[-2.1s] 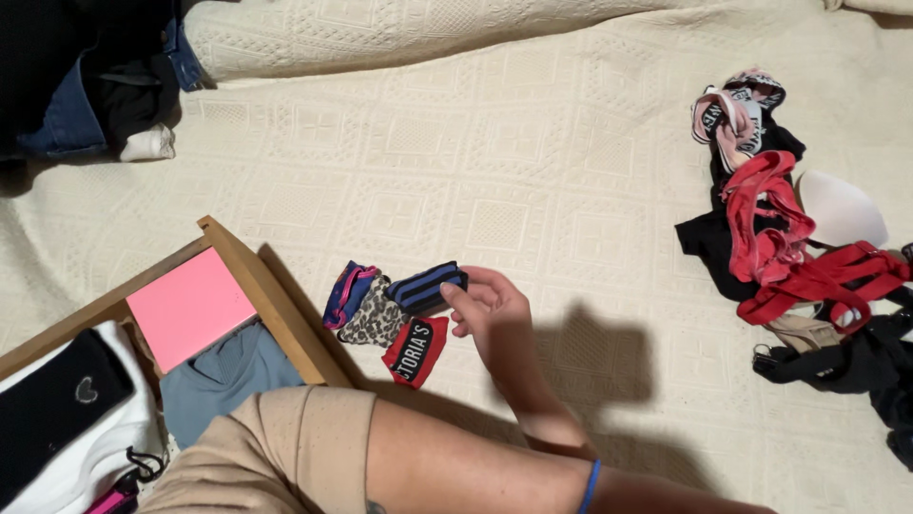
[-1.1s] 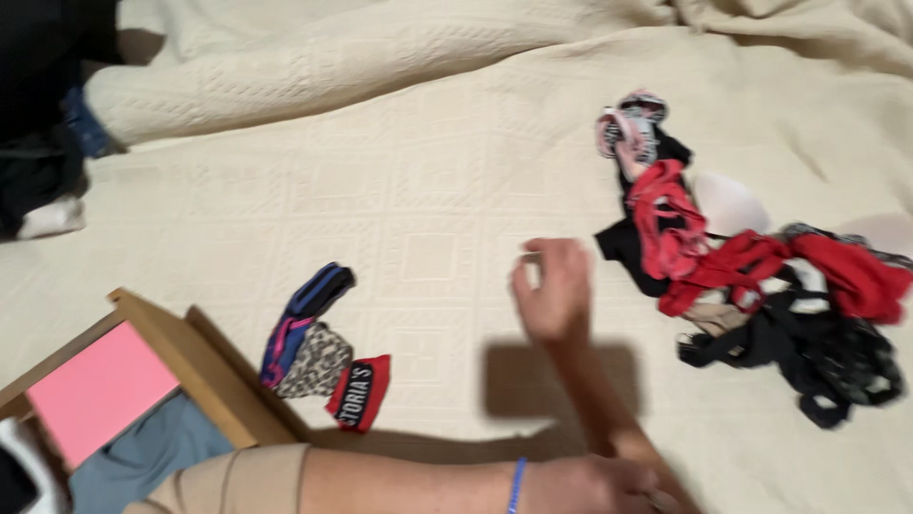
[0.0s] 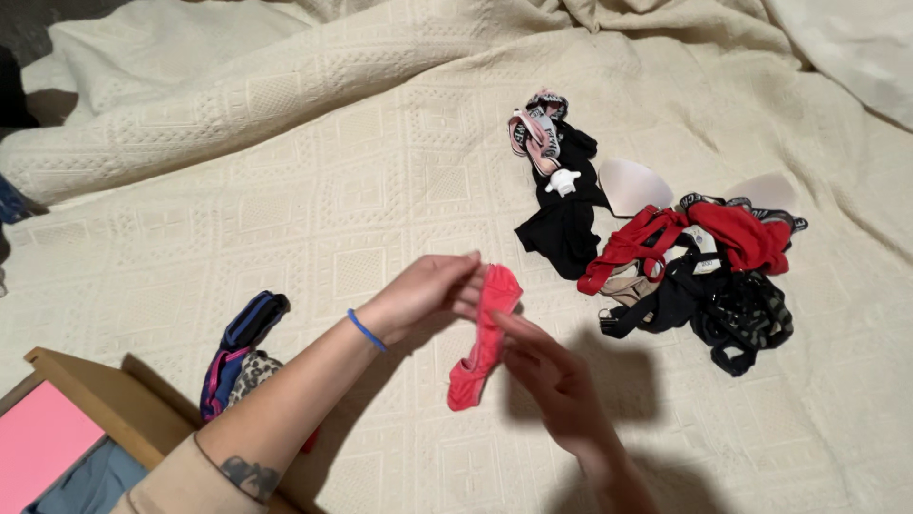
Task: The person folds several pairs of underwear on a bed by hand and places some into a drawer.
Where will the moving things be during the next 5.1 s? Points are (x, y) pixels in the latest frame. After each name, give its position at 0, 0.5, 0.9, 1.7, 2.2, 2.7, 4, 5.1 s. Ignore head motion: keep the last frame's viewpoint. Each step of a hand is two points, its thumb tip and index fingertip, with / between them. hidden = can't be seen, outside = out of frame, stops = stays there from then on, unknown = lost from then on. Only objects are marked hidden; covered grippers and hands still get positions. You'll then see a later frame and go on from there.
coral pink thong: (485, 331) (498, 321) (493, 313) (485, 325) (469, 380) (482, 328) (495, 290) (462, 320)
left hand: (479, 257)/(495, 286) (486, 327)/(520, 277) (468, 229)/(491, 256) (467, 256)/(470, 278) (438, 337)/(441, 348) (421, 262)/(401, 291) (450, 351)/(425, 361) (488, 275)/(502, 267)
right hand: (509, 360)/(499, 323) (560, 290)/(542, 260) (516, 303)/(507, 242) (515, 334)/(503, 331) (487, 332)/(461, 337) (604, 301)/(578, 330) (465, 319)/(476, 300) (504, 342)/(489, 332)

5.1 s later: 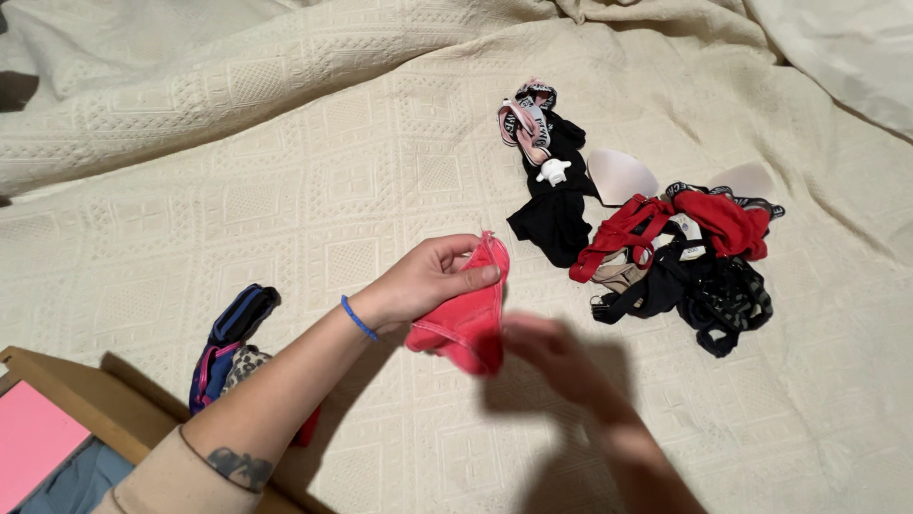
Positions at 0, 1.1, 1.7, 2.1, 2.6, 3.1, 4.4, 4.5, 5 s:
coral pink thong: (466, 317) (466, 357) (513, 314) (471, 336) (481, 333) (484, 337) (497, 323) stops
left hand: (492, 271)/(505, 264) (497, 335)/(513, 328) (457, 293)/(465, 292) (394, 291)/(403, 278) (472, 316)/(461, 302) (473, 317)/(470, 308) (490, 395)/(494, 313) stops
right hand: (504, 338)/(487, 328) (504, 349)/(510, 310) (582, 308)/(574, 304) (521, 308)/(531, 291) (463, 389)/(482, 398) (462, 408)/(472, 414) (604, 288)/(603, 287) (598, 294)/(605, 290) (620, 291)/(627, 291)

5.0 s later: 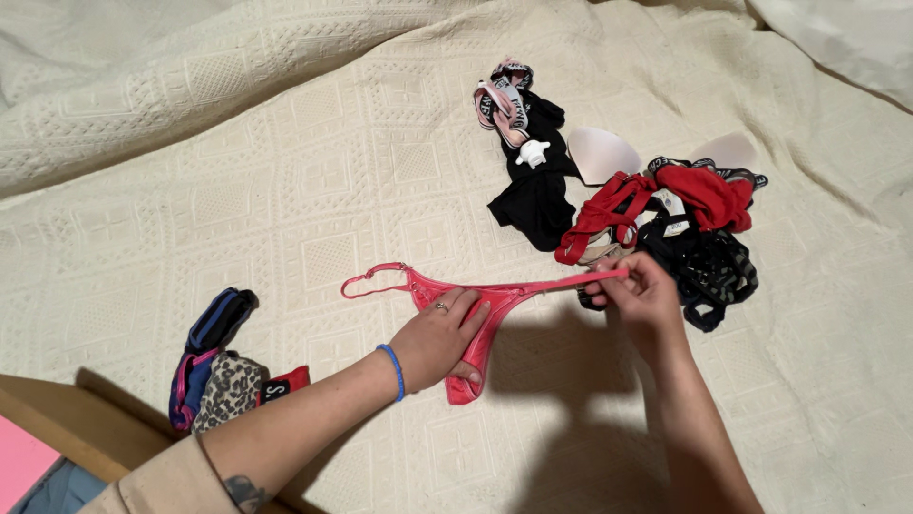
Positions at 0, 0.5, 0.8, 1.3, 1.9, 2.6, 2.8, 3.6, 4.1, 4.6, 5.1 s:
coral pink thong: (485, 313) (487, 311) (487, 311) (487, 312) (472, 335) (470, 341) (467, 342) (473, 328) (473, 328) (472, 327) (454, 319)
left hand: (479, 382)/(481, 301) (479, 383)/(482, 302) (479, 382)/(481, 301) (479, 382)/(481, 301) (491, 293)/(485, 252) (485, 289)/(482, 270) (489, 290)/(485, 262) (462, 304)/(460, 301) (456, 308)/(458, 308) (455, 314)/(451, 315) (445, 333)/(454, 318)
right hand: (606, 272)/(613, 272) (601, 267)/(596, 275) (605, 266)/(587, 263) (520, 288)/(595, 247) (505, 300)/(497, 271) (491, 303)/(503, 275) (478, 310)/(493, 278) (517, 293)/(524, 278) (522, 298)/(516, 278) (496, 301)/(511, 298) (464, 309)/(462, 293)

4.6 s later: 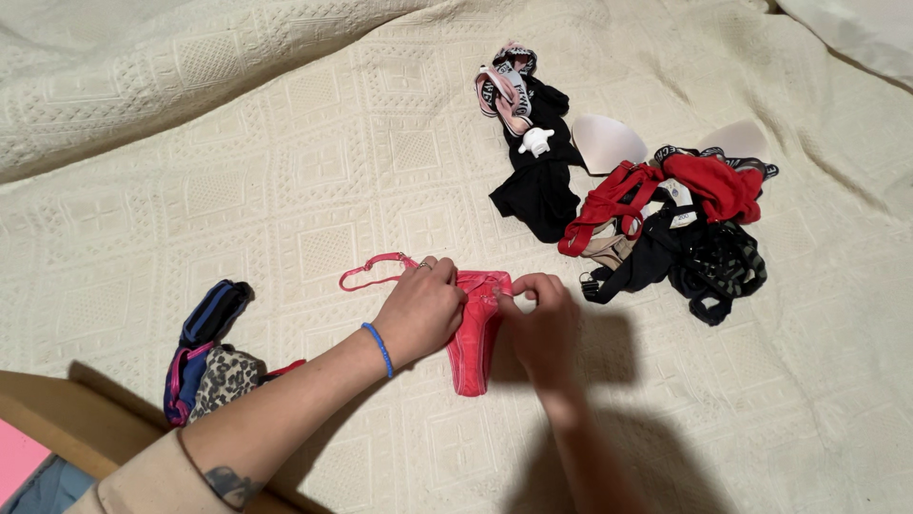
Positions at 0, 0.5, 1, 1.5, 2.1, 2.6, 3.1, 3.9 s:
coral pink thong: (475, 320) (457, 311) (445, 292) (443, 291) (446, 288) (459, 288) (461, 293) (451, 292)
left hand: (458, 306)/(454, 308) (447, 326)/(457, 310) (373, 292)/(361, 274) (369, 235)/(353, 236) (368, 235)/(344, 229) (436, 273)/(432, 272) (437, 281)/(439, 284) (434, 294)/(402, 300)
right hand: (499, 293)/(515, 290) (467, 301)/(465, 286) (447, 311)/(452, 296) (449, 313)/(453, 293) (448, 319)/(427, 268) (437, 333)/(430, 288) (443, 335)/(443, 295) (439, 342)/(450, 300)

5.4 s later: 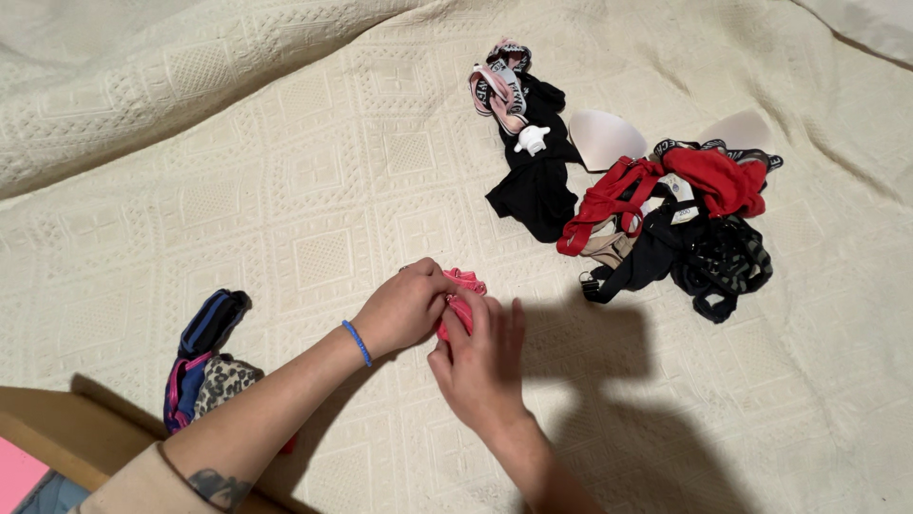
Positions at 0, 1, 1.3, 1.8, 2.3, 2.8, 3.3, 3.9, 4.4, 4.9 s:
coral pink thong: (459, 297) (458, 331) (460, 327) (458, 317) (457, 309) (456, 295) (454, 296) (451, 297) (444, 287) (440, 284)
left hand: (445, 296)/(458, 293) (449, 296)/(444, 281) (451, 292)/(445, 281) (452, 294)/(446, 283) (452, 288)/(448, 275) (449, 280)/(452, 272) (446, 300)/(441, 286) (438, 289)/(436, 288) (441, 281)/(435, 285) (435, 274)/(432, 281)
right hand: (440, 345)/(451, 307) (483, 407)/(466, 363) (479, 390)/(469, 375) (463, 348)/(472, 336) (467, 358)/(461, 329) (465, 318)/(455, 303) (460, 330)/(448, 311) (461, 329)/(448, 311) (444, 292)/(457, 285) (446, 304)/(443, 283)

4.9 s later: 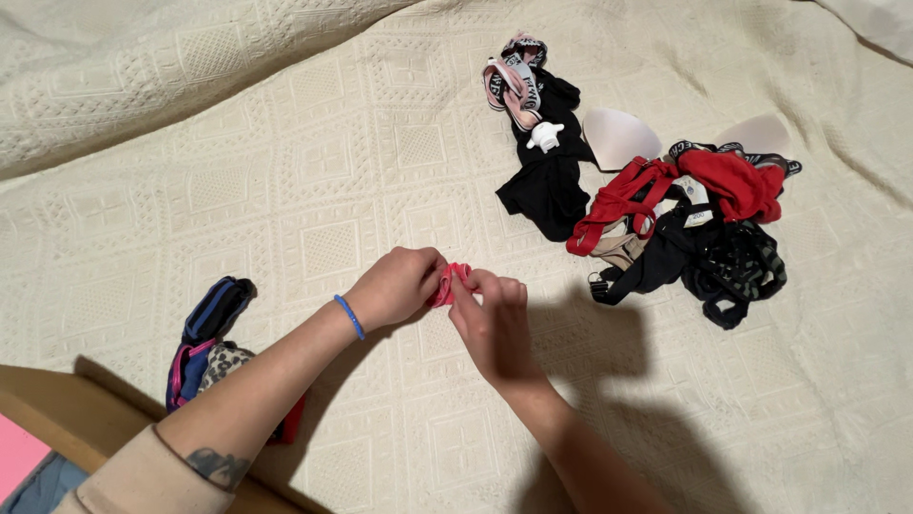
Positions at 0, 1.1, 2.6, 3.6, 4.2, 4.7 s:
coral pink thong: (449, 281) (458, 278) (453, 302) (477, 275) (207, 313) (235, 319)
left hand: (444, 271)/(441, 278) (441, 265)/(435, 265) (456, 296)/(451, 298) (517, 365)/(523, 337) (540, 402)/(555, 396) (517, 409)/(496, 415)
right hand: (454, 302)/(453, 281) (457, 313)/(441, 289) (450, 355)/(445, 318) (506, 274)/(494, 273) (251, 292)/(266, 283) (499, 260)/(498, 246)

